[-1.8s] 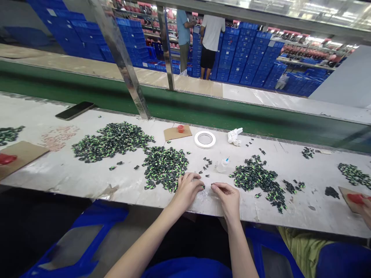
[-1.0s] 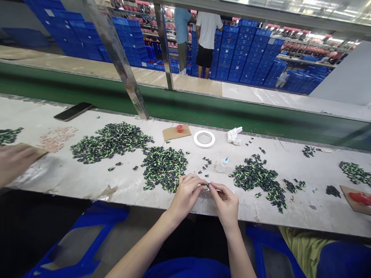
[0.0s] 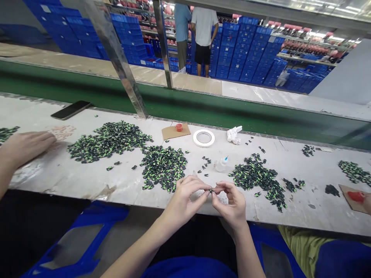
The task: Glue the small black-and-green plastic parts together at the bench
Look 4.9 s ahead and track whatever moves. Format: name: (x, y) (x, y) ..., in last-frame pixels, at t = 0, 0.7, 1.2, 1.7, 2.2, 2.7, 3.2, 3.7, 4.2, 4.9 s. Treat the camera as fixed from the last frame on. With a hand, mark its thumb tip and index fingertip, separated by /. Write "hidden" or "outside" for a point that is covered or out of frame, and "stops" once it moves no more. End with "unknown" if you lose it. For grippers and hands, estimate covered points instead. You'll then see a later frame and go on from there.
small glue bottle with blue tip: (221, 164) (221, 164) (227, 170) (223, 182) (222, 187) (216, 183) (216, 183) (215, 183) (215, 183) (226, 179)
small black-and-green plastic part: hidden (190, 189) (198, 188) stops
left hand: (208, 192)/(213, 191) (188, 188)/(191, 188) (196, 188)/(200, 188) (196, 188)/(199, 185) stops
right hand: (213, 194)/(215, 185) (230, 173)/(238, 167) (220, 174)/(225, 171) (218, 185)/(224, 184) (223, 183)/(225, 189) (215, 178)/(215, 184) (215, 179)/(216, 184) (215, 179)/(215, 183) (215, 179)/(215, 184) (225, 178)/(226, 180)

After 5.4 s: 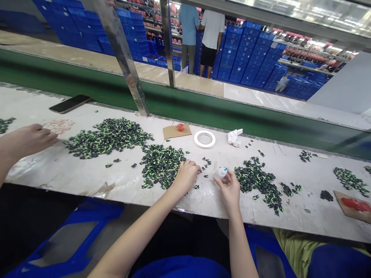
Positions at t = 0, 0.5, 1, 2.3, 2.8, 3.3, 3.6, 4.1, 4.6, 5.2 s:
small glue bottle with blue tip: (221, 173) (221, 174) (221, 174) (221, 174) (221, 174) (221, 174) (221, 174) (221, 174) (229, 181) (216, 185)
small black-and-green plastic part: (197, 187) (196, 187) (196, 188) (203, 195) (206, 197) (207, 198) (207, 200) hidden hidden hidden
small black-and-green plastic part: hidden hidden hidden hidden hidden hidden hidden (188, 187) (195, 186) (197, 186)
tiny black plastic piece: hidden (202, 197) (211, 190) hidden hidden hidden hidden hidden hidden hidden
left hand: (199, 172)/(201, 175) (199, 196)/(202, 200) (194, 189)/(197, 186) (198, 194)/(204, 195) (202, 197)/(206, 198) (204, 198)/(207, 198) (202, 200)/(205, 194) (186, 187)/(190, 191) (190, 186)/(199, 184) (193, 186)/(196, 183)
right hand: (214, 177)/(224, 168) (205, 200)/(201, 197) (213, 193)/(209, 190) (205, 197)/(201, 198) (207, 199)/(204, 203) (209, 200)/(208, 204) (210, 201)/(208, 206) (220, 181)/(228, 172) (227, 184)/(229, 182) (218, 180)/(217, 190)

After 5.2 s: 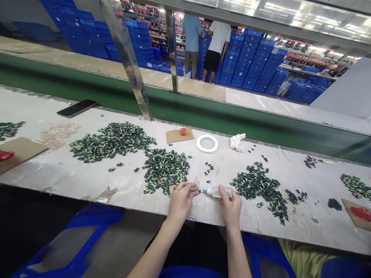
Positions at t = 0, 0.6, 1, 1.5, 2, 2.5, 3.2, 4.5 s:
small glue bottle with blue tip: (219, 192) (218, 192) (217, 192) (217, 192) (229, 189) (224, 176) stops
small black-and-green plastic part: (199, 192) (199, 191) (199, 191) (199, 192) (198, 192) (198, 192) (198, 192) (207, 197)
left hand: (195, 192)/(198, 188) (195, 192)/(198, 190) (195, 192)/(198, 190) (195, 191)/(198, 190) (195, 192)/(198, 189) (207, 182)/(209, 182) (198, 194)/(203, 188) (203, 197)/(207, 196)
right hand: (220, 186)/(219, 196) (220, 186)/(221, 198) (219, 187)/(220, 198) (219, 186)/(221, 199) (229, 188)/(228, 189) (217, 179)/(226, 174) (212, 194)/(211, 195) (209, 198)/(207, 198)

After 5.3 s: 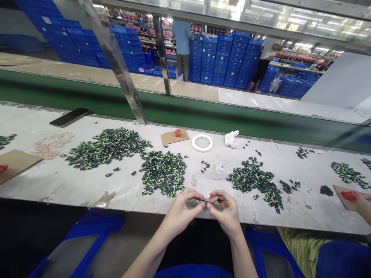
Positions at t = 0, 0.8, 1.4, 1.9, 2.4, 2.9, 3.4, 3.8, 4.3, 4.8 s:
small glue bottle with blue tip: (219, 171) (219, 171) (219, 171) (220, 172) (219, 170) (221, 174) (225, 178) (219, 184) (216, 186) (216, 185)
left hand: (203, 203)/(206, 202) (204, 199)/(210, 201) (177, 182)/(181, 178) (175, 181)/(187, 180) (177, 179)/(185, 183) (198, 188)/(204, 189) (194, 190)/(198, 190) (195, 189)/(195, 187) stops
right hand: (206, 202)/(209, 196) (210, 202)/(212, 190) (215, 179)/(226, 171) (212, 174)/(219, 175) (213, 176)/(218, 174) (215, 178)/(219, 171) (222, 183)/(222, 176) (219, 184)/(217, 186) (217, 183)/(219, 194) (217, 184)/(219, 194)

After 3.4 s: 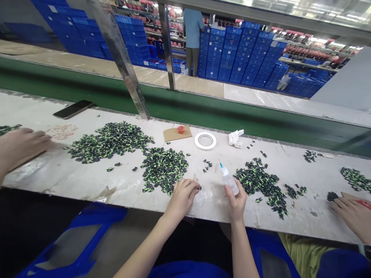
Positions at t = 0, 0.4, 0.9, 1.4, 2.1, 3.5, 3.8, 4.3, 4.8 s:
small glue bottle with blue tip: (228, 180) (222, 186) (219, 187) (218, 187) (218, 187) (222, 171) stops
small black-and-green plastic part: (199, 188) (200, 188) (200, 187) (200, 187) (200, 187) (200, 188) (201, 188) (204, 189) (206, 192)
left hand: (196, 190)/(200, 189) (197, 188)/(197, 186) (197, 189)/(196, 187) (197, 188)/(196, 187) (197, 188)/(196, 187) (205, 175)/(208, 178) (205, 188)/(208, 187) (198, 188)/(204, 189) (201, 192)/(207, 192)
right hand: (224, 185)/(225, 178) (222, 185)/(219, 188) (219, 185)/(221, 196) (220, 185)/(221, 196) (219, 186)/(221, 196) (215, 182)/(228, 174) (210, 188)/(208, 189) (210, 191)/(208, 191) (209, 193)/(207, 193)

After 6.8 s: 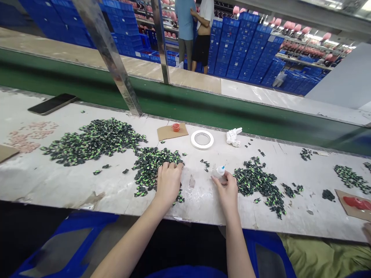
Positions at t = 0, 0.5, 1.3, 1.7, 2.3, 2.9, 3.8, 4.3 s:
small glue bottle with blue tip: (219, 172) (224, 178) (221, 186) (218, 186) (217, 187) (218, 187) (226, 173) (224, 175)
left hand: (173, 172)/(183, 169) (198, 189)/(202, 190) (195, 187)/(197, 186) (195, 187)/(197, 187) (194, 187)/(196, 187) (194, 187)/(196, 187) (196, 182)/(200, 181) (205, 173)/(208, 175)
right hand: (213, 176)/(219, 172) (219, 185)/(217, 179) (226, 183)/(225, 190) (223, 182)/(223, 191) (221, 182)/(224, 193) (221, 183)/(225, 195) (220, 177)/(233, 172) (215, 178)/(226, 173)

